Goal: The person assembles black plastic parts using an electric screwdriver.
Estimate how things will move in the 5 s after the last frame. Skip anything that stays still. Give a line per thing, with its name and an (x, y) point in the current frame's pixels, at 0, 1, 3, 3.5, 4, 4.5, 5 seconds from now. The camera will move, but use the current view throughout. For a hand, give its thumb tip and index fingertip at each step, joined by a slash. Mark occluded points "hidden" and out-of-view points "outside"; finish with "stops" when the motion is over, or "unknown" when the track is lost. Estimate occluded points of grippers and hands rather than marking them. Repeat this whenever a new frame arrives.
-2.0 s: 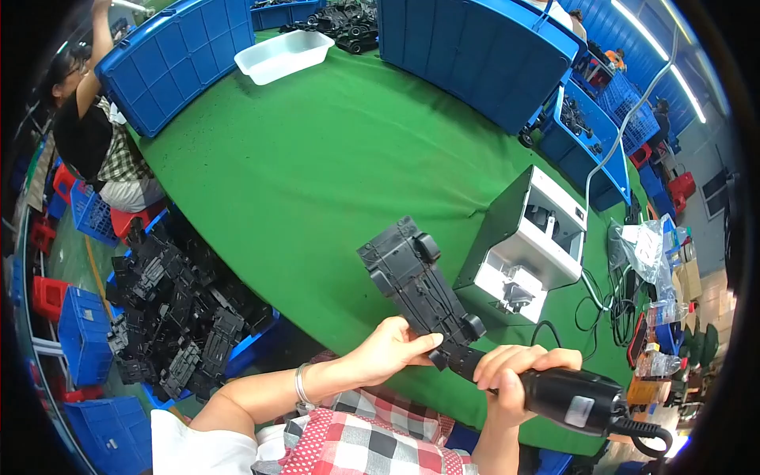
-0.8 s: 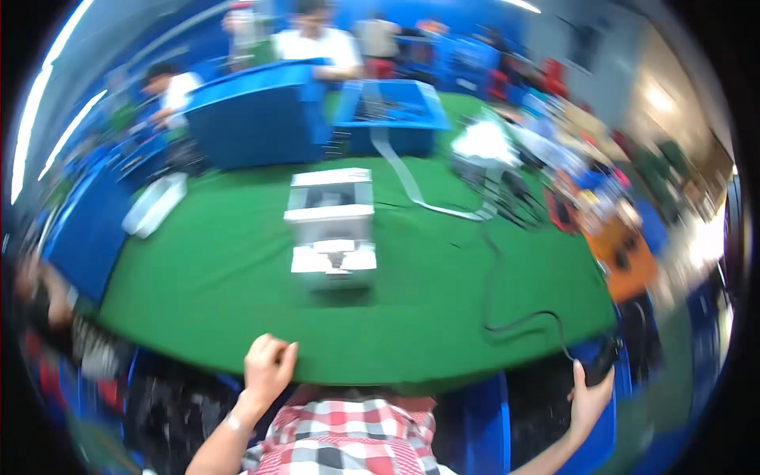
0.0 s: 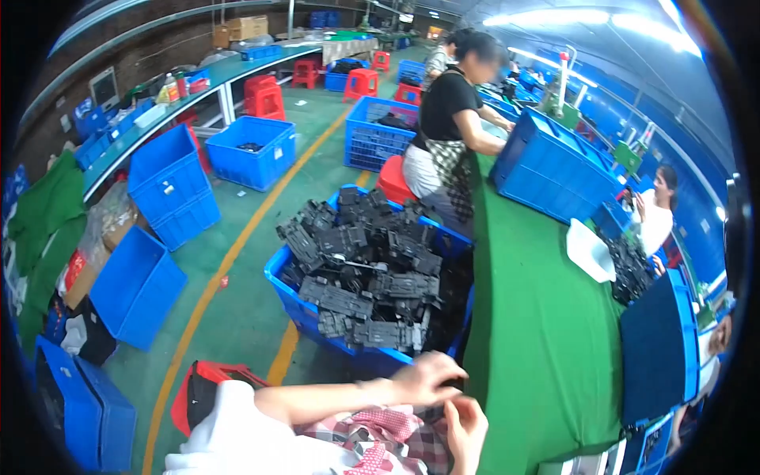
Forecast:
bunch of black plastic chassis: (386, 332) (387, 328) (517, 261) (566, 341) stops
bunch of black plastic chassis: hidden hidden hidden (412, 280) (416, 278) (411, 277) (605, 266)
left hand: (456, 390)/(461, 374) (262, 289)/(255, 292) (495, 291)/(500, 238) (342, 343)/(376, 333) (385, 277)/(386, 265) (407, 287)/(406, 276) (578, 264)/(570, 232)
right hand: (447, 406)/(453, 403) (403, 346)/(433, 339) (514, 289)/(542, 279) (586, 379)/(595, 378) (437, 307)/(448, 278) (430, 293)/(438, 270) (596, 312)/(609, 302)

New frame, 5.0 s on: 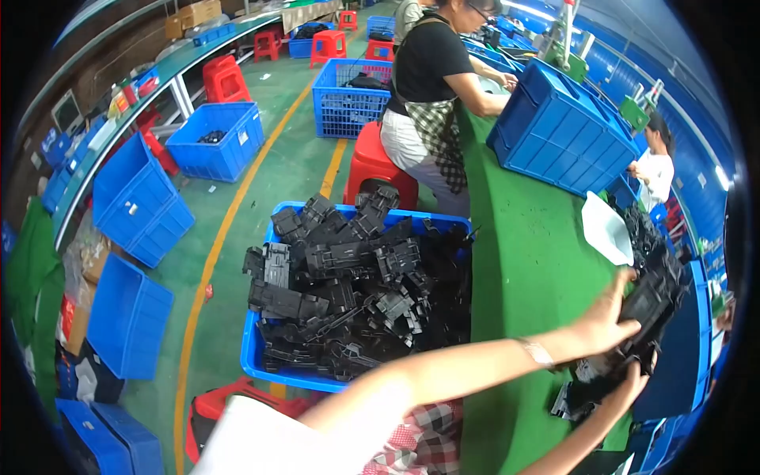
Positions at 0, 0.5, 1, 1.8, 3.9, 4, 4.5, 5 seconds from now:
bunch of black plastic chassis: (647, 311) (605, 328) (605, 328) (605, 328) hidden hidden hidden hidden
bunch of black plastic chassis: hidden (404, 295) (399, 289) (428, 289) (602, 362) stops
bunch of black plastic chassis: hidden hidden hidden hidden (378, 264) (382, 267) (385, 277) (444, 279)
left hand: (622, 322)/(619, 275) (416, 263)/(394, 244) (396, 274)/(388, 240) (415, 326)/(410, 294) (370, 268)/(372, 219) (371, 274)/(375, 230) (375, 274)/(381, 246) (420, 277)/(439, 253)
right hand: (625, 358)/(640, 341) (464, 333)/(485, 313) (404, 331)/(434, 294) (428, 352)/(468, 303) (395, 293)/(427, 281) (399, 293)/(432, 275) (405, 303)/(421, 280) (441, 322)/(451, 289)

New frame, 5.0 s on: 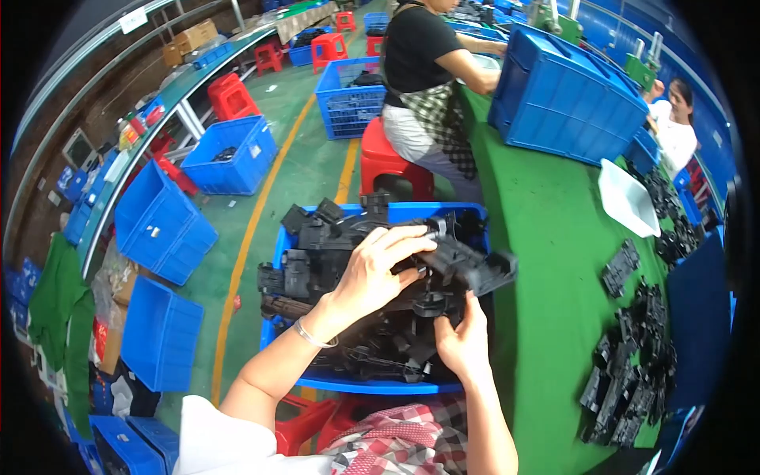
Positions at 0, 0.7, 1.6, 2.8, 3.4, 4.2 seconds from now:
bunch of black plastic chassis: (451, 271) (632, 341) (614, 322) hidden hidden hidden
bunch of black plastic chassis: hidden (384, 312) (377, 311) (627, 311) (597, 286) (597, 286)
bunch of black plastic chassis: hidden hidden hidden (308, 240) (325, 230) (341, 230)
left hand: (413, 272)/(428, 245) (650, 330)/(651, 321) (337, 328)/(334, 279) (601, 335)/(632, 223) (315, 248)/(315, 193) (332, 255)/(321, 202)
right hand: (442, 317)/(452, 281) (675, 372)/(683, 372) (413, 334)/(425, 311) (664, 357)/(676, 362) (421, 331)/(428, 322) (396, 251)/(406, 252)

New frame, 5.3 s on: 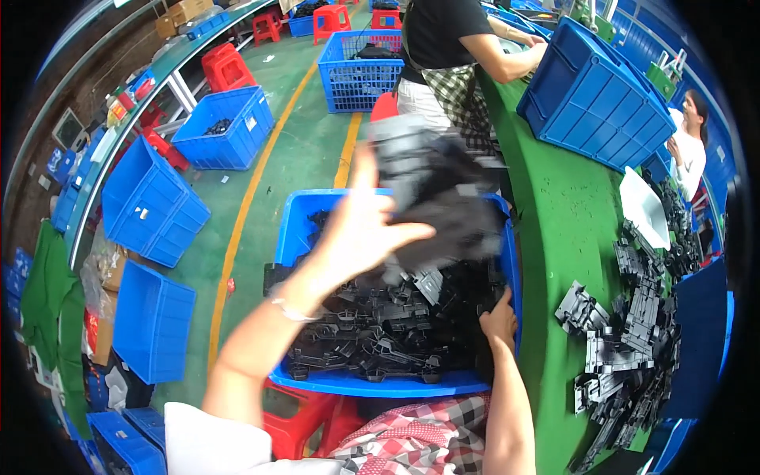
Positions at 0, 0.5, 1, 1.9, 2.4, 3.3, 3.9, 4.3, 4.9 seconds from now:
bunch of black plastic chassis: (433, 196) (617, 303) (617, 303) (617, 303) hidden hidden hidden hidden hidden
bunch of black plastic chassis: (489, 327) (566, 324) (658, 328) hidden hidden hidden hidden hidden hidden
bunch of black plastic chassis: hidden hidden hidden (341, 331) (347, 286) (621, 272) hidden hidden hidden
bunch of black plastic chassis: hidden hidden hidden (444, 353) (606, 327) hidden hidden hidden hidden
bunch of black plastic chassis: hidden hidden hidden hidden hidden (451, 334) (451, 325) (439, 311) (698, 339)
black plastic toy car chassis: hidden hidden hidden hidden hidden hidden hidden (419, 344) (648, 367)
left hand: (423, 234)/(358, 146) (440, 205)/(427, 183) (330, 370)/(345, 316) (318, 357)/(326, 318) (341, 348)/(360, 268) (421, 364)/(427, 340) (439, 332)/(430, 323) (441, 319)/(439, 319) (679, 325)/(692, 318)
right hand: (488, 314)/(513, 289) (561, 374)/(595, 326) (673, 349)/(680, 334) (458, 364)/(456, 357) (572, 386)/(589, 370) (456, 319)/(493, 306) (465, 317)/(494, 300) (473, 321)/(502, 306) (692, 369)/(694, 358)

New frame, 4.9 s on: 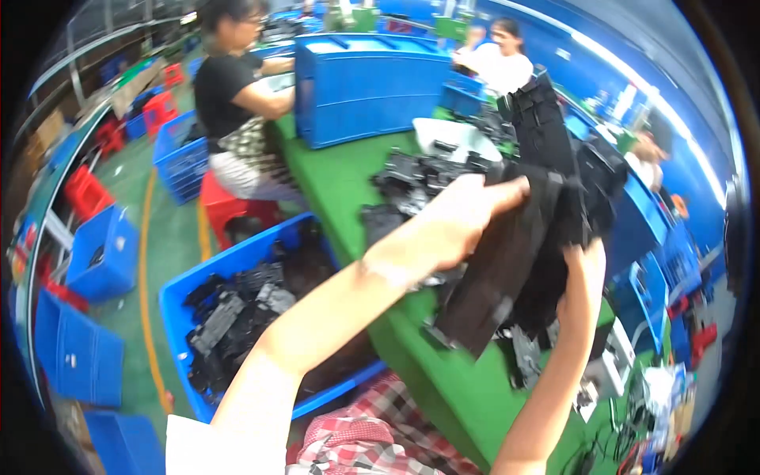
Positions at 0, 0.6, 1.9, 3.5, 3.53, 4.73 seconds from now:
black electric screwdriver: hidden outside outside (559, 471) (559, 471) outside
bunch of black plastic chassis: (549, 208) (597, 295) hidden hidden hidden hidden
black plastic toy car chassis: (493, 267) (524, 336) (479, 403) hidden hidden hidden
left hand: (499, 213)/(517, 197) (559, 286)/(554, 294) (507, 384)/(532, 397) (574, 322)/(574, 317) (582, 309)/(582, 304) (598, 345)/(607, 276)
right hand: (566, 236)/(569, 226) (592, 472)/outside (633, 462)/(640, 452) outside outside (616, 461)/(618, 452)

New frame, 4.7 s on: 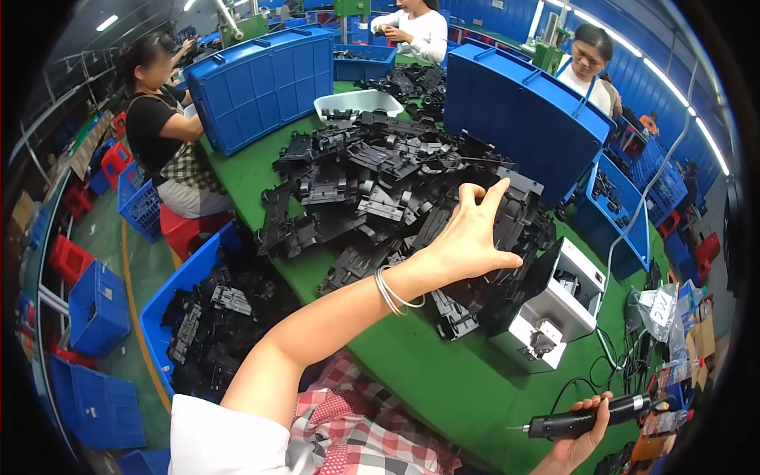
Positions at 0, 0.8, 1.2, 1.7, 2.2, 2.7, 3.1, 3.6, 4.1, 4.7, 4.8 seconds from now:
black electric screwdriver: (589, 418) (611, 364) (605, 333) (571, 369) (589, 384) (606, 343) (562, 363) (548, 369) (613, 363) (564, 391) (563, 394)
black plastic toy car chassis: (508, 223) (440, 388) (451, 390) (452, 390) (447, 401) (450, 397) (448, 397) (443, 405) (437, 379) (450, 330) (450, 330)
left hand: (515, 264)/(499, 180) (461, 364)/(464, 360) (474, 363)/(475, 362) (475, 365)/(476, 363) (477, 377)/(476, 368) (473, 373)/(476, 378) (476, 374)/(477, 378) (471, 385)/(472, 381) (426, 417)/(410, 423) (460, 365)/(462, 366) (460, 364)/(462, 366)
right hand: (608, 400)/(609, 388) (598, 333)/(626, 322) (594, 313)/(610, 301) (556, 347)/(582, 333) (572, 371)/(595, 348) (592, 324)/(610, 309) (542, 339)/(567, 324) (486, 362)/(519, 341) (607, 338)/(628, 329) (543, 372)/(574, 357) (539, 373)/(571, 359)

